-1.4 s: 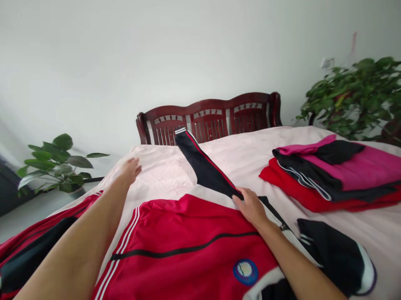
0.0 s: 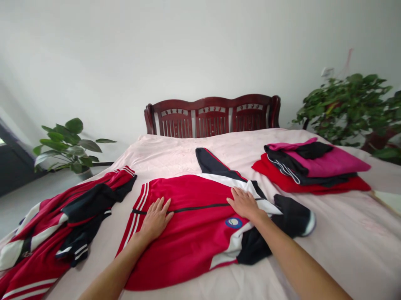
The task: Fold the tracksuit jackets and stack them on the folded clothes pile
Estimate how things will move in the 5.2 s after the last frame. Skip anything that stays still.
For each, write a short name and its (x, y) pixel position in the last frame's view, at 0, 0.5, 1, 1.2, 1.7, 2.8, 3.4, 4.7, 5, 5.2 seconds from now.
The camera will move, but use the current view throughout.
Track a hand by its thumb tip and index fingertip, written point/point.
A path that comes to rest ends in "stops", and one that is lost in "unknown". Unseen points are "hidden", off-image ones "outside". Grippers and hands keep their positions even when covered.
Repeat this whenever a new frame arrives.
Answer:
left hand: (171, 213)/(170, 200) (164, 242)/(166, 224) unknown
right hand: (229, 199)/(233, 189) (237, 225)/(230, 217) (195, 238)/(185, 234) (186, 228)/(181, 221) (159, 213)/(167, 200) (131, 280)/(127, 257) (131, 274)/(129, 261) (253, 192)/(254, 193) (249, 192)/(250, 187) (224, 207)/(223, 194)

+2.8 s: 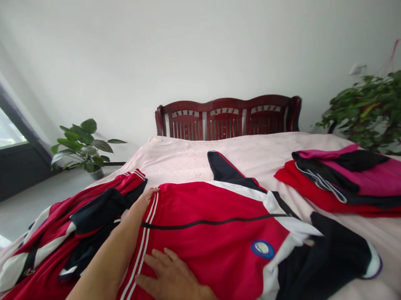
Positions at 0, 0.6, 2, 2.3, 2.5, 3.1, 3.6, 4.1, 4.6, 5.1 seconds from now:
red and navy tracksuit jacket: (219, 232) (217, 232) (217, 234) (216, 234) (214, 236) (218, 237) (217, 238) (218, 246) (216, 243) (217, 241)
left hand: (164, 189)/(169, 188) (154, 205)/(155, 206) (146, 229)/(144, 231) (142, 220)/(141, 212) (166, 230)/(166, 214) (163, 239)/(163, 223) (162, 239)/(163, 223) (163, 240)/(163, 224) outside outside
right hand: outside/(137, 282) outside/(140, 288) (281, 207)/(282, 208) (278, 208)/(278, 201) (249, 225)/(246, 208) (306, 235)/(300, 217) (385, 257)/(373, 243) (281, 191)/(278, 171) (287, 238)/(291, 245) (319, 239)/(316, 248)

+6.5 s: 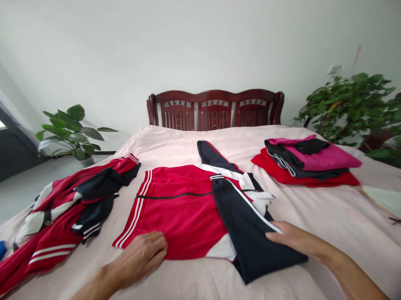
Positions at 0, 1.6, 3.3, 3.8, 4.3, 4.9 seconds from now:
red and navy tracksuit jacket: (197, 208) (202, 209) (198, 205) (195, 192) (195, 192) (196, 198)
left hand: (166, 248)/(163, 259) (213, 169)/(212, 163) (125, 236)/(127, 232) (139, 207)/(138, 205) unknown

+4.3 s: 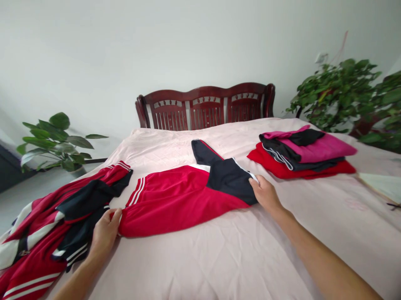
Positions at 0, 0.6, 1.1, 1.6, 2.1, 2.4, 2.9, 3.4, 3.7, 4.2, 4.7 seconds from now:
red and navy tracksuit jacket: (191, 197) (192, 203) (194, 204) stops
right hand: (251, 179)/(252, 184) (265, 196)/(264, 195) (256, 199)/(253, 191) (251, 220)/(247, 207) (274, 209)/(264, 205) (245, 175)/(247, 173) (230, 182)/(224, 183) (217, 227)/(204, 221) (226, 222)/(213, 213) (246, 214)/(233, 211) (247, 225)/(237, 222)

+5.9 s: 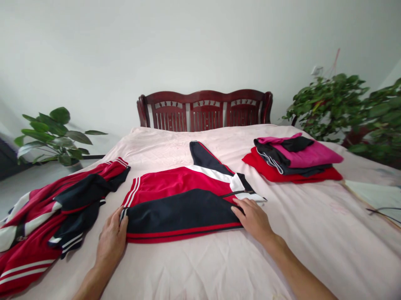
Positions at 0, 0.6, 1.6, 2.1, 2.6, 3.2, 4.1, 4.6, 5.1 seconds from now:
left hand: (126, 216)/(124, 205) (122, 218)/(118, 220) (120, 217)/(118, 224) (119, 218)/(117, 223) unknown
right hand: (235, 206)/(234, 201) (252, 209)/(249, 207) (270, 220)/(266, 218) (239, 217)/(232, 202) (241, 215)/(234, 208) (242, 213)/(234, 206) (211, 210)/(209, 196) (215, 207)/(215, 194) (215, 208)/(215, 194)

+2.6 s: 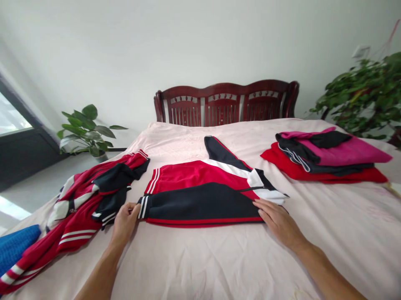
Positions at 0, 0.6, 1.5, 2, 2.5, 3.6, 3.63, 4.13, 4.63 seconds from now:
right hand: (260, 210)/(252, 203) (261, 209)/(252, 201) (228, 203)/(226, 189) (232, 201)/(231, 188) (232, 201)/(232, 188) (209, 172)/(208, 164) (208, 171)/(207, 164) (221, 168)/(220, 162) (234, 160)/(239, 158)

